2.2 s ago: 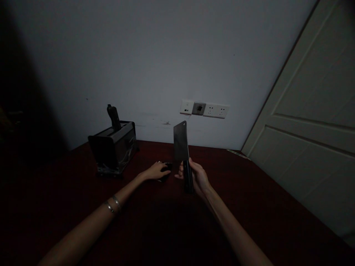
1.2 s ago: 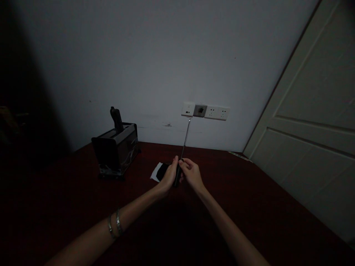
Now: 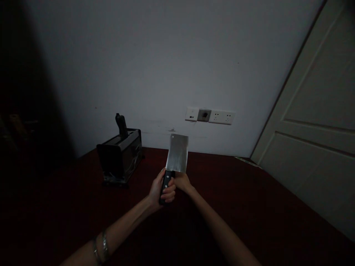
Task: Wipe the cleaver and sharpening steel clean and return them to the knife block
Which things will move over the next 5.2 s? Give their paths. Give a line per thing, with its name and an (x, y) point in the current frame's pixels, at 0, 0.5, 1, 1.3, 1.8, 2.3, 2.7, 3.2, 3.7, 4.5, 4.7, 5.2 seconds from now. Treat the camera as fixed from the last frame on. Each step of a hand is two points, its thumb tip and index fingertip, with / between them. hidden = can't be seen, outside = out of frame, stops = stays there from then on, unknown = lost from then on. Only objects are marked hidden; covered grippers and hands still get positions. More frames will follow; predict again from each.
cleaver with a hole in the blade: (175, 163) (178, 164) (179, 169) (180, 170) (184, 174) (184, 175) (184, 173) (181, 169) (181, 166) (187, 176) (184, 169) (184, 172)
black and white wiping cloth: hidden (197, 159) (183, 145) (182, 147) (185, 147) (184, 143) (183, 142) (182, 157) (182, 170) (185, 141) (174, 161) (186, 151)
left hand: (166, 169)/(169, 185) (170, 173)/(169, 190) (171, 176)/(171, 193) (172, 177)/(172, 194) (175, 180)/(174, 198) (175, 180)/(175, 200) (173, 177)/(174, 198) (172, 176)/(172, 195) (172, 176)/(172, 195) (176, 180)/(177, 201) (174, 178)/(176, 198) (175, 178)/(175, 198)

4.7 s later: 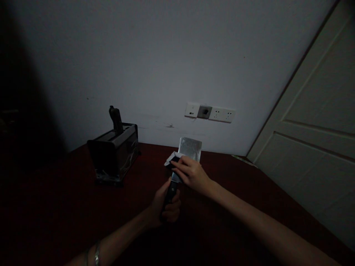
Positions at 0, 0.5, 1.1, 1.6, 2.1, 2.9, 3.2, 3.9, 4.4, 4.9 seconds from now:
black and white wiping cloth: (174, 163) (187, 152) (187, 157) (191, 146) (189, 153) (191, 165) (187, 173) (187, 173) (189, 175) (192, 169)
right hand: (176, 169)/(170, 162) (188, 158)/(182, 151) (190, 164)/(183, 157) (193, 151)/(188, 145) (190, 159)/(184, 153) (189, 167)/(182, 159) (180, 179)/(175, 172) (180, 181)/(175, 180) (183, 185)/(176, 183) (190, 166)/(185, 163)

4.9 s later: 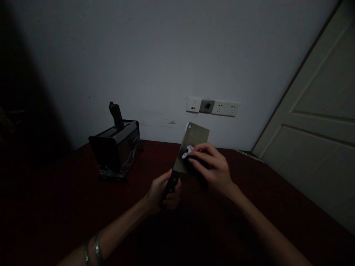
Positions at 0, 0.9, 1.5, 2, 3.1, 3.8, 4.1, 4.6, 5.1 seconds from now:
cleaver with a hole in the blade: (186, 157) (182, 156) (182, 155) (178, 155) (180, 156) (178, 152) (183, 155) (177, 154) (180, 149)
black and white wiping cloth: (194, 162) (223, 163) (189, 166) (187, 167) (184, 167) (193, 179) (195, 179) (203, 185) (203, 185)
left hand: (173, 171)/(177, 190) (184, 182)/(178, 181) (186, 182)/(183, 185) (182, 180)/(180, 186) (184, 181)/(181, 187) (182, 176)/(182, 179) (185, 176)/(187, 180) (180, 157)/(186, 160) (183, 150)/(189, 152)
right hand: (192, 159)/(187, 155) (222, 146)/(219, 143) (187, 174)/(181, 173) (183, 176)/(178, 176) (180, 174)/(174, 174) (191, 183)/(189, 182) (193, 183)/(191, 174) (198, 187)/(197, 158) (186, 175)/(183, 162)

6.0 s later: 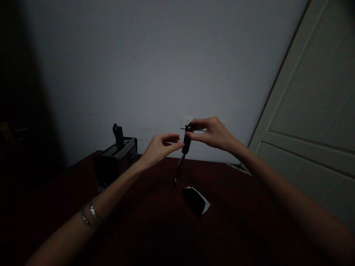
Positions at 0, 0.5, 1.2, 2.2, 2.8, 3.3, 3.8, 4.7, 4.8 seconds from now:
cleaver with a hole in the blade: (181, 159) (172, 164) (87, 102) (100, 122) (103, 126) (105, 137) (108, 137) (107, 143) (107, 143)
left hand: (179, 145)/(179, 136) (180, 153)/(183, 147) (88, 65)/(97, 72) (104, 101)/(106, 104) (108, 107)/(109, 109) (110, 126)/(111, 125) (112, 141)/(114, 140) (109, 145)/(105, 142) (103, 143)/(99, 141)
right hand: (188, 133)/(186, 132) (176, 136)/(175, 133) (156, 195)/(155, 186) (153, 208)/(154, 195) (153, 207)/(154, 196) (153, 208)/(154, 196) stops

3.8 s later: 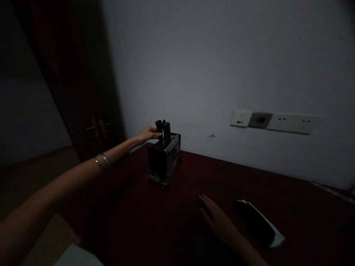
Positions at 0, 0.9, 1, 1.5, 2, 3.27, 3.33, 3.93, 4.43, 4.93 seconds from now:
cleaver with a plain blade: (168, 134) (168, 134) (168, 134) (168, 134) (168, 134) (167, 128) (167, 126) (177, 86) (239, 119) (249, 159)
left hand: (162, 135)/(163, 134) (160, 138)/(157, 135) (156, 136)/(152, 134) (156, 124)/(165, 122) (144, 160)/(150, 159) (160, 167)/(165, 166) (162, 166)/(167, 164) (187, 177)/(195, 174) (227, 171)/(242, 170) (242, 157)/(251, 180)
right hand: (202, 211)/(201, 197) (202, 213)/(201, 198) (202, 213)/(200, 199) (191, 146)/(192, 137) (166, 142)/(174, 132) (166, 117)/(169, 117) (166, 114)/(168, 114) (177, 62)/(186, 53) (239, 108)/(243, 105) (253, 157)/(244, 149)

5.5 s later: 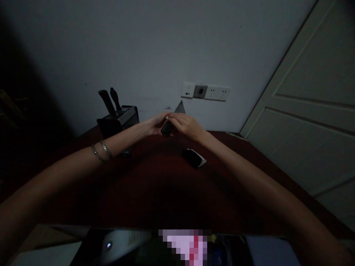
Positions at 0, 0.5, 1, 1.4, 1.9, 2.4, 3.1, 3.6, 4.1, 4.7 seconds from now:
black and white wiping cloth: (194, 158) (194, 158) (194, 158) (194, 158) (189, 154) (195, 144) (179, 120) (172, 139) (169, 144) (170, 143)
cleaver with a plain blade: (176, 117) (177, 116) (176, 116) (171, 120) (170, 136) (171, 137) (174, 140) (176, 135) (176, 134) (176, 132)
right hand: (173, 124)/(167, 122) (172, 130)/(166, 128) (175, 131)/(168, 124) (193, 140)/(189, 136) (190, 162)/(188, 155) (198, 142)/(197, 140) (179, 123)/(176, 120) (174, 140)/(168, 138) (173, 144)/(166, 143) (174, 143)/(168, 142)

